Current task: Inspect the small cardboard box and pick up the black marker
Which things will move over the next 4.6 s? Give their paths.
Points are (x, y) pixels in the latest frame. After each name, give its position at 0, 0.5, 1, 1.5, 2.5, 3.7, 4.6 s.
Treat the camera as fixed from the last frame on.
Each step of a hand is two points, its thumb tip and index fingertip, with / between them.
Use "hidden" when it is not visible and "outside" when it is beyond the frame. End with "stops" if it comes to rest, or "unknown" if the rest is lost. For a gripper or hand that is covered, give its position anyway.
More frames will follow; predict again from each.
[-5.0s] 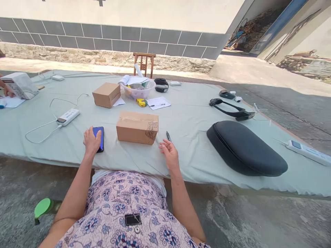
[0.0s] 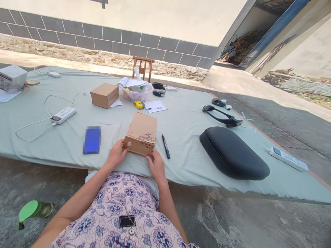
brown cardboard box with black print: (141, 134) (145, 137) (145, 136) (146, 135) (145, 132) (150, 129) (146, 136)
left hand: (126, 149)/(125, 145) (139, 150)/(128, 137) (137, 148)/(127, 135) (126, 140)/(129, 137) (131, 149)/(128, 145) (136, 148)/(131, 136) (133, 146)/(133, 145)
right hand: (147, 156)/(147, 157) (149, 152)/(158, 153) (156, 154)/(159, 149) (160, 149)/(159, 147) (147, 153)/(151, 154) (151, 153)/(151, 151) (141, 144)/(153, 135)

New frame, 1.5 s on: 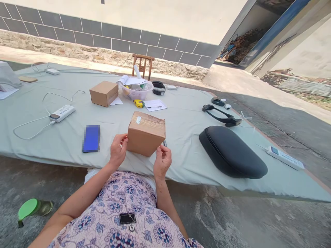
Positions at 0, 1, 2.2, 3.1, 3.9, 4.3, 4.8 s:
brown cardboard box with black print: (146, 134) (145, 131) (150, 128) (146, 135) (147, 137) (142, 134) (142, 137)
left hand: (126, 139)/(129, 136) (130, 148)/(128, 144) (135, 147)/(131, 135) (133, 145)/(133, 145) (127, 145)/(129, 142) (124, 143)/(120, 128) (135, 145)/(124, 135)
right hand: (160, 148)/(159, 147) (146, 152)/(151, 153) (151, 152)/(150, 150) (141, 143)/(153, 134) (171, 144)/(169, 143) (160, 149)/(164, 143) (151, 147)/(161, 145)

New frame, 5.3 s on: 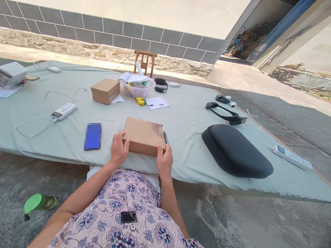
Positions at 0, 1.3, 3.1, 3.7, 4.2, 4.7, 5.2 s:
left hand: (127, 139)/(125, 133) (128, 145)/(127, 137) (133, 140)/(130, 129) (128, 140)/(126, 131) (124, 141)/(128, 141) (133, 126)/(131, 112) (134, 125)/(136, 119)
right hand: (161, 146)/(160, 146) (154, 152)/(159, 150) (157, 147)/(159, 142) (166, 146)/(170, 139) (156, 133)/(156, 127) (155, 131)/(155, 126) (156, 131)/(154, 126)

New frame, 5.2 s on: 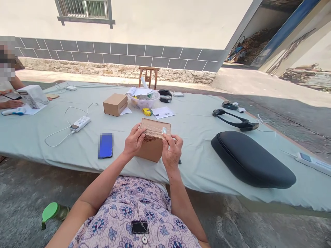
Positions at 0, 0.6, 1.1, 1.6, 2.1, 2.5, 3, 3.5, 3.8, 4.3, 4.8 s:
left hand: (144, 135)/(146, 129) (145, 134)/(146, 130) (144, 134)/(144, 130) (142, 135)/(143, 130) (134, 137)/(136, 133) (130, 141)/(132, 145) (136, 136)/(132, 129) (137, 138)/(133, 130) (135, 138)/(133, 131) (135, 143)/(137, 140) (147, 137)/(145, 126)
right hand: (165, 140)/(163, 135) (168, 140)/(163, 135) (161, 154)/(162, 148) (160, 159)/(159, 161) (175, 156)/(176, 153) (172, 151)/(172, 148) (169, 151)/(169, 147) (163, 157)/(163, 154) (170, 156)/(171, 152) (176, 142)/(172, 140) (170, 140)/(165, 139)

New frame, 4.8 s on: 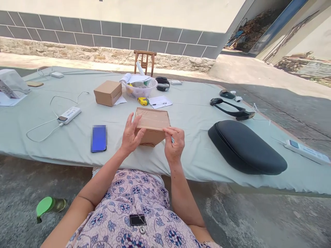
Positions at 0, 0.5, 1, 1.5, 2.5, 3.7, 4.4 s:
left hand: (143, 128)/(140, 117) (144, 128)/(143, 120) (136, 125)/(136, 118) (125, 130)/(129, 132) (138, 133)/(135, 126) (139, 137)/(134, 126) (137, 139)/(134, 126)
right hand: (167, 132)/(162, 130) (169, 136)/(166, 131) (154, 143)/(154, 137) (171, 138)/(169, 134) (165, 140)/(167, 134) (158, 148)/(161, 141) (158, 148)/(161, 140)

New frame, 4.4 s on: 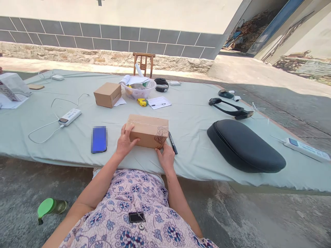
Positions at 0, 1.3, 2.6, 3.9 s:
brown cardboard box with black print: (147, 131) (143, 125) (147, 122) (145, 121)
left hand: (137, 139)/(133, 126) (134, 137)/(130, 131) (138, 116)/(140, 110) (126, 118)/(129, 114)
right hand: (158, 148)/(160, 140) (154, 127)/(154, 122) (163, 122)/(159, 115) (161, 136)/(162, 130)

